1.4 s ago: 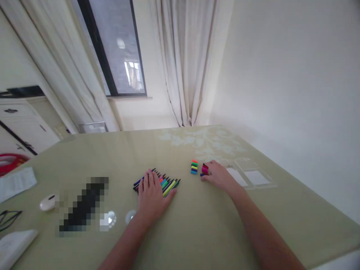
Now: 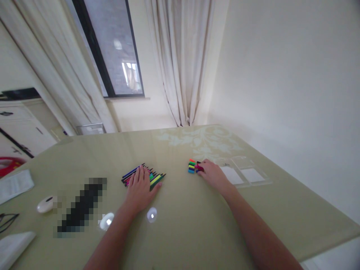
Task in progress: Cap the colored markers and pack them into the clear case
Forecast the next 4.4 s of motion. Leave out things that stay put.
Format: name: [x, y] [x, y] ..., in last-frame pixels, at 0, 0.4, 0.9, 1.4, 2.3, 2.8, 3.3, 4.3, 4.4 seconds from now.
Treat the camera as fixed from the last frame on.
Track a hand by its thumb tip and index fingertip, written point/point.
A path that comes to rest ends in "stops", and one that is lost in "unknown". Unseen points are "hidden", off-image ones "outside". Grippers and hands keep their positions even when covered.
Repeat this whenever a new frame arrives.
dark green marker: [157, 182] [157, 181] [160, 179] [165, 178] [169, 183] [169, 185] [172, 186] [182, 206] [182, 206]
bright green marker: hidden hidden hidden hidden [143, 182] [143, 182] [143, 182] [149, 178] [150, 178]
dark green cap: hidden hidden [183, 166] [180, 172] [176, 178] [177, 180] [178, 182] [196, 199] [196, 199]
bright green cap: [192, 164] [192, 164] [192, 164] [192, 164] [192, 164] [192, 164] [192, 164] [188, 165] [185, 166]
left hand: [159, 183]/[146, 170] [158, 181]/[149, 168] [158, 181]/[159, 177] [164, 179]/[163, 179] [172, 183]/[172, 180] [172, 183]/[172, 183] [174, 186]/[175, 186] [146, 179]/[147, 178] [146, 179]/[147, 179]
right hand: [199, 172]/[198, 171] [198, 169]/[199, 169] [186, 171]/[184, 168] [182, 173]/[180, 172] [179, 177]/[173, 177] [178, 179]/[172, 180] [178, 180]/[175, 183] [190, 167]/[186, 165] [188, 168]/[183, 166]

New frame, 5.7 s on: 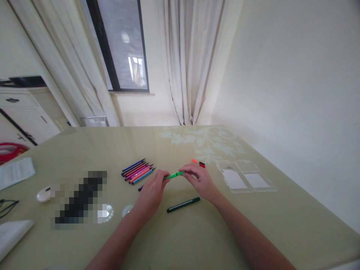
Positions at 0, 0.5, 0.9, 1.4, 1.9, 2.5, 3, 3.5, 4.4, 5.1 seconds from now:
bright green marker: [172, 176] [173, 180] [175, 191] [177, 203] stops
purple marker: hidden [148, 183] [148, 183] [152, 180] [155, 178] [165, 174] [173, 179] [173, 181] [173, 201] [173, 201]
yellow marker: [153, 181] [153, 181] [153, 181] [153, 181] [153, 181] hidden hidden hidden [157, 178] [169, 177]
bright green cap: [180, 173] [180, 177] [186, 188] [190, 197] stops
purple cap: hidden hidden [193, 170] [188, 173] [182, 175] [183, 170] [181, 175] [182, 179] [187, 194] [187, 194]
yellow cap: [193, 168] [193, 168] [193, 168] [193, 168] hidden hidden hidden hidden [191, 169] [184, 171]
left hand: [168, 179]/[169, 178] [169, 180]/[171, 180] [175, 191]/[176, 192] [165, 181]/[168, 183] [150, 177]/[151, 178] [163, 176]/[164, 175] [169, 179]/[171, 180] [171, 181]/[173, 183] [159, 179]/[159, 177] [167, 179]/[168, 179]
right hand: [183, 173]/[179, 171] [183, 175]/[179, 175] [196, 161]/[194, 161] [195, 167]/[194, 169] [183, 176]/[181, 175] [184, 171]/[181, 170] [180, 177]/[178, 176] [181, 180]/[178, 180] [193, 167]/[190, 168] [185, 170]/[183, 169]

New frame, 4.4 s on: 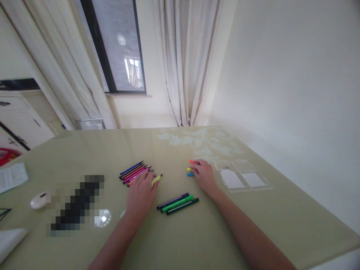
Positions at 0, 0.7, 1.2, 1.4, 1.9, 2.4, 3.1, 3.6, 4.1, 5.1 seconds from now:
yellow marker: [156, 180] [168, 178] [172, 179] [173, 181] [172, 192] [169, 200] stops
light blue marker: [142, 179] [142, 179] [142, 179] [142, 179] [142, 179] [147, 176] [168, 179] [173, 180] [173, 181] [167, 197]
orange marker: hidden [139, 178] [139, 178] [139, 178] [139, 178] [139, 178] [139, 178] [139, 178] [139, 178] [150, 177]
yellow cap: [190, 170] [182, 172] [180, 176] [181, 178] [182, 191] stops
light blue cap: [190, 175] [190, 175] [190, 175] [190, 175] [190, 175] [189, 175] [182, 174] [181, 177] [180, 179] [180, 191]
orange cap: [192, 162] [192, 162] [192, 162] [192, 162] [192, 162] [192, 162] [192, 162] [192, 162] [192, 162] [187, 169]
left hand: [158, 181]/[157, 179] [165, 180]/[166, 181] [168, 181]/[169, 188] [170, 181]/[170, 190] [172, 192]/[171, 195] [143, 178]/[142, 177] [164, 180]/[165, 182] [169, 182]/[171, 182] [169, 182]/[172, 183] [147, 177]/[146, 178]
right hand: [192, 168]/[189, 169] [183, 171]/[181, 170] [181, 176]/[179, 175] [183, 177]/[181, 176] [193, 166]/[191, 165] [191, 174]/[189, 174] [183, 175]/[182, 175] [181, 177]/[180, 177] [179, 178]/[179, 179] [187, 168]/[187, 169]

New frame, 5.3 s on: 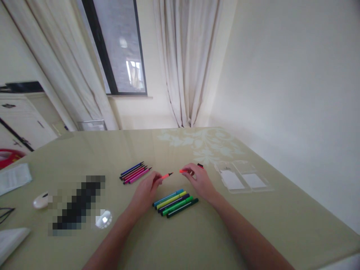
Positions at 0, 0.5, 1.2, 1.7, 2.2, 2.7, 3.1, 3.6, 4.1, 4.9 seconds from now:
orange marker: [164, 177] [170, 179] [169, 186] [166, 194] stops
dark blue marker: [132, 168] [132, 168] [132, 168] [132, 168] [132, 168] [135, 166] [167, 171] [173, 174] [174, 176] [170, 188]
orange cap: [183, 171] [179, 176] [178, 184] [179, 188] stops
dark blue cap: hidden hidden [198, 174] [197, 174] [196, 173] [195, 172] [187, 170] [187, 172] [186, 173] [177, 184]
left hand: [161, 178]/[161, 181] [166, 181]/[166, 183] [168, 185]/[168, 188] [146, 175]/[147, 176] [121, 172]/[123, 170] [125, 169]/[126, 169] [157, 172]/[158, 169] [162, 176]/[163, 172] [165, 179]/[165, 176] [170, 188]/[169, 190]
right hand: [182, 171]/[182, 171] [179, 177]/[177, 176] [194, 162]/[190, 162] [198, 174]/[197, 175] [196, 174]/[195, 175] [195, 173]/[194, 174] [187, 171]/[187, 170] [184, 174]/[184, 173] [184, 174]/[184, 174] [201, 172]/[202, 174]

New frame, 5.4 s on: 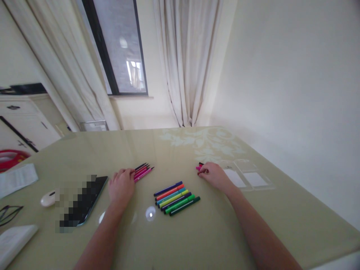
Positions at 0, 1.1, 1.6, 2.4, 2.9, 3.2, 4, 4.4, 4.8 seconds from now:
brown marker: [140, 170] [172, 176] [173, 179] [167, 187] stops
red marker: [141, 173] [141, 173] [141, 173] [141, 173] [144, 172] [145, 173] [171, 175] [175, 176] [176, 178]
brown cap: [200, 173] [188, 172] [185, 176] [179, 181] stops
red cap: hidden hidden hidden [202, 166] [202, 166] [202, 165] [186, 170] [185, 173] [184, 176]
left hand: [132, 172]/[134, 172] [167, 178]/[169, 177] [169, 181]/[172, 182] [158, 178]/[161, 179] [137, 174]/[138, 175] [138, 174]/[138, 176] [164, 177]/[167, 177] [167, 179]/[170, 179] [168, 180]/[171, 178]
right hand: [200, 174]/[199, 175] [187, 172]/[185, 173] [183, 176]/[182, 178] [207, 162]/[206, 163] [204, 166]/[203, 168] [204, 166]/[204, 166] [187, 171]/[185, 170] [186, 173]/[184, 173] [184, 176]/[182, 177]

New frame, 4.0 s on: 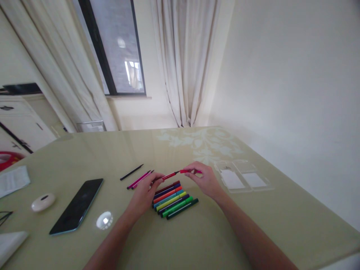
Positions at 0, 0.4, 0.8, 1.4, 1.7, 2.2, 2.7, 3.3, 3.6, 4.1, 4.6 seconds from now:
red marker: [169, 176] [172, 178] [173, 179] [166, 180] [166, 184] stops
pink marker: [138, 180] [138, 180] [138, 180] [138, 180] [141, 178] [144, 176] [167, 177] [172, 181] [173, 179] [161, 184] [161, 184]
magenta marker: [141, 180] [141, 180] [141, 180] [141, 180] [141, 180] [141, 180] [141, 180] [141, 180] [141, 180] [152, 177] [160, 175]
red cap: [184, 171] [183, 174] [182, 177] [174, 178] [175, 180] stops
pink cap: [197, 169] [197, 169] [197, 169] [197, 169] [197, 168] [193, 168] [185, 171] [181, 178] [181, 175] [172, 178] [172, 178]
magenta cap: [200, 171] [200, 171] [200, 171] [200, 171] hidden hidden hidden hidden hidden [202, 169] [191, 175]
left hand: [162, 178]/[165, 178] [165, 180]/[168, 180] [165, 181]/[169, 179] [160, 179]/[162, 179] [158, 178]/[159, 182] [144, 179]/[143, 177] [163, 178]/[164, 180] [168, 183]/[171, 184] [168, 181]/[171, 182] [150, 175]/[152, 176] [157, 176]/[158, 175]
right hand: [185, 173]/[183, 171] [183, 174]/[182, 174] [182, 178]/[180, 178] [199, 161]/[196, 162] [196, 169]/[196, 168] [193, 167]/[192, 169] [183, 173]/[182, 172] [180, 177]/[179, 178] [185, 172]/[182, 172] [200, 173]/[199, 170] [190, 169]/[187, 166]

